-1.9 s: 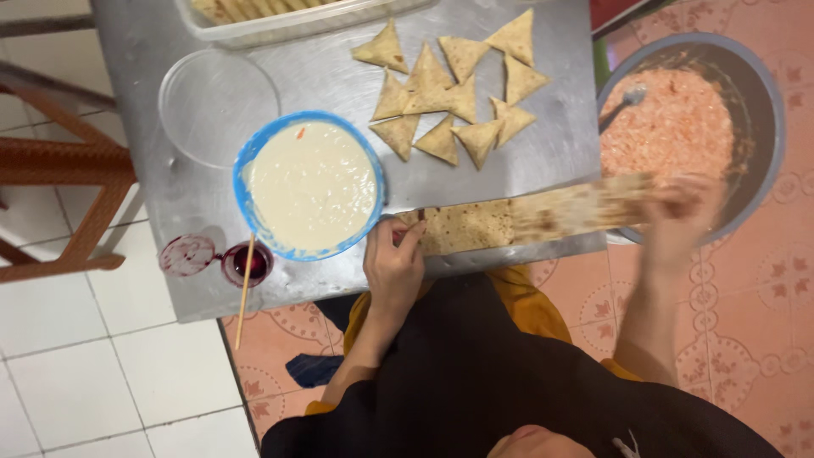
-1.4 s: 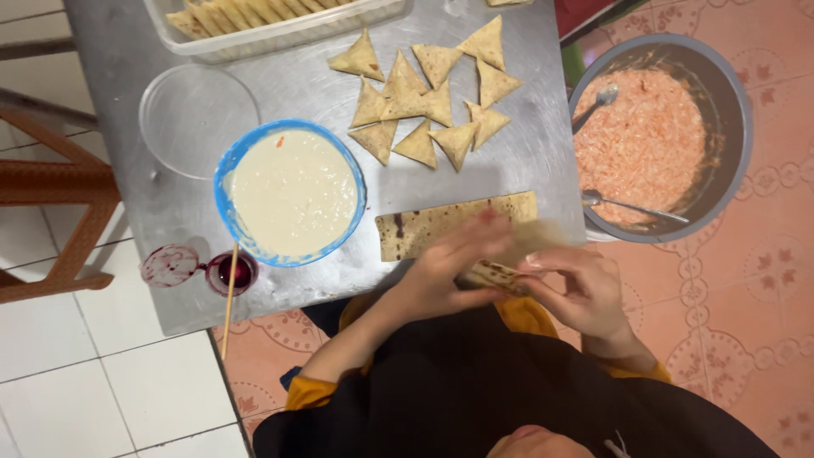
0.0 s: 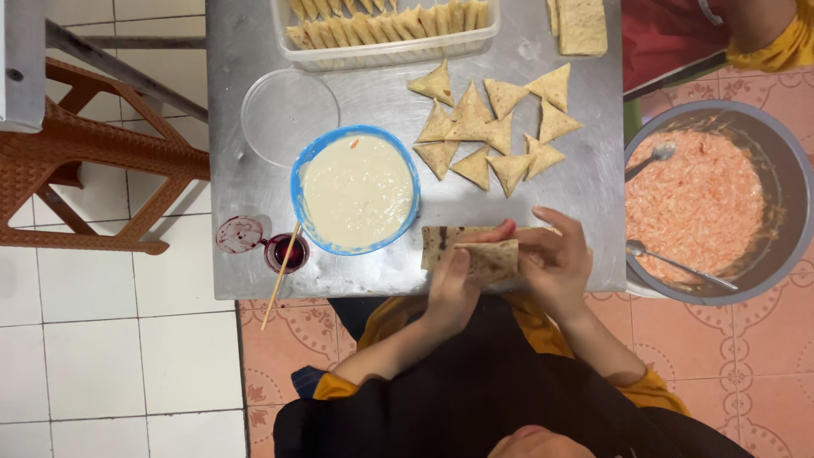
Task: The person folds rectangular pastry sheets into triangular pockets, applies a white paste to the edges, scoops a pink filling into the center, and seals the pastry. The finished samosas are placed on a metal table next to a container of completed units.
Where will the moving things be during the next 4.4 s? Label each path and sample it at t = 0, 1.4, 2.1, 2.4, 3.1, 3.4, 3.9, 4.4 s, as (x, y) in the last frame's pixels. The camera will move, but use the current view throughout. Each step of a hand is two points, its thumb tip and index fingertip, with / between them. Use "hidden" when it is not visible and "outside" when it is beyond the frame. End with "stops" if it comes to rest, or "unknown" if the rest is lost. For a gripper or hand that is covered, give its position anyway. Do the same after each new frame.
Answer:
pastry sheet folded into samosa: (486, 260) (536, 265) (534, 210) (531, 209) (566, 232) (600, 233) (567, 230) (540, 241)
long metal spoon: (677, 265) (660, 264) (658, 260) (654, 267) (674, 260) (642, 248) (658, 268) (673, 279)
left hand: (462, 244)/(497, 232) (516, 273)/(533, 243) (519, 223)/(523, 191) (516, 221)/(520, 191) (551, 238)/(561, 212) (579, 239)/(592, 212) (541, 236)/(559, 212) (512, 244)/(520, 214)
right hand: (516, 249)/(540, 207) (703, 273)/(720, 252) (682, 283)/(685, 261) (694, 283)/(693, 270) (719, 283)/(728, 267) (693, 267)/(711, 260) (717, 278)/(727, 295) (597, 267)/(611, 234)

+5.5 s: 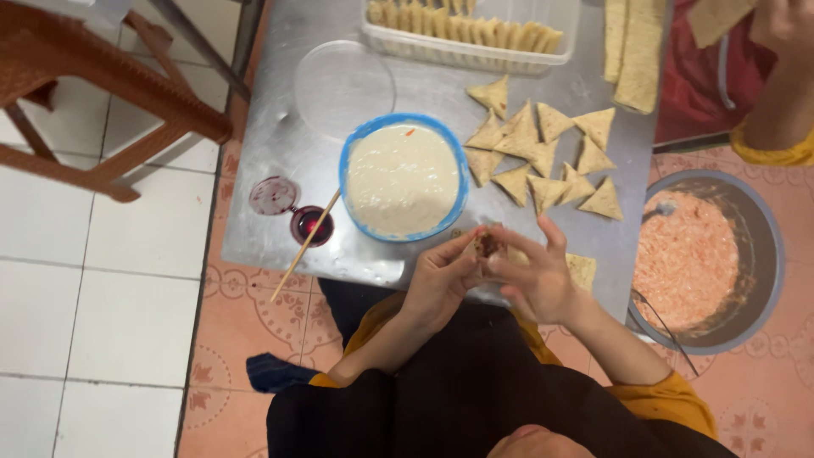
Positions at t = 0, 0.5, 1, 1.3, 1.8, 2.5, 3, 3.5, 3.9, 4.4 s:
pastry sheet folded into samosa: (490, 252) (398, 250) (409, 247) (422, 220) (430, 248) (432, 271) (439, 268) (449, 277) (450, 268) (409, 247)
left hand: (471, 259)/(481, 231) (386, 258)/(382, 232) (398, 257)/(396, 235) (402, 261)/(395, 241) (415, 261)/(408, 242) (402, 253)/(409, 229) (429, 270)/(419, 222) (428, 266)/(416, 221) (429, 247)/(458, 259) (419, 261)/(437, 248)
right hand: (503, 276)/(488, 255) (414, 184)/(381, 177) (455, 225)/(463, 177) (447, 256)/(488, 196) (421, 267)/(492, 196) (462, 267)/(425, 266) (452, 258)/(487, 206) (440, 271)/(462, 215) (448, 276)/(449, 268) (487, 237)/(467, 238)

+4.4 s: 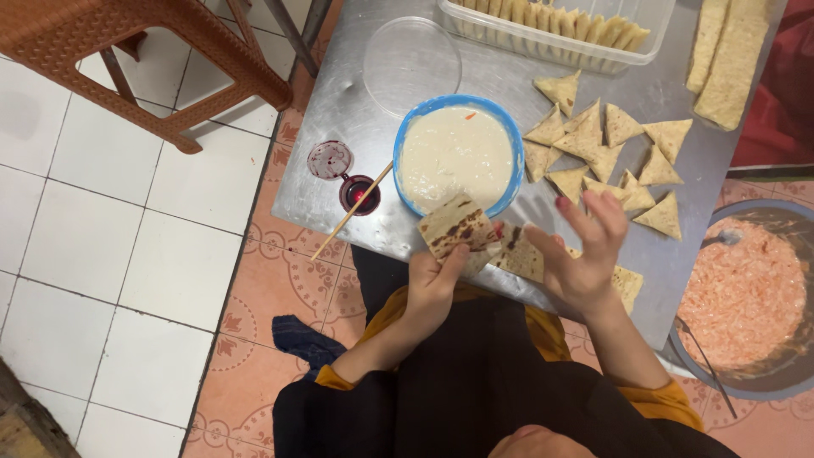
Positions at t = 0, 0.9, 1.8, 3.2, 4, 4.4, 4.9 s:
pastry sheet folded into samosa: (458, 232) (502, 270) (502, 254) (505, 260) (531, 265) (529, 265) (521, 264)
left hand: (466, 247)/(486, 236) (494, 273)/(510, 250) (499, 266)/(503, 257) (498, 272)/(509, 232) (521, 255)/(519, 197) (518, 244)/(531, 207) (532, 281)/(538, 263)
right hand: (540, 232)/(520, 230) (517, 275)/(534, 211) (515, 263)/(547, 226) (534, 260)/(545, 229) (549, 280)/(579, 251) (559, 278)/(570, 265) (558, 276)/(557, 247)

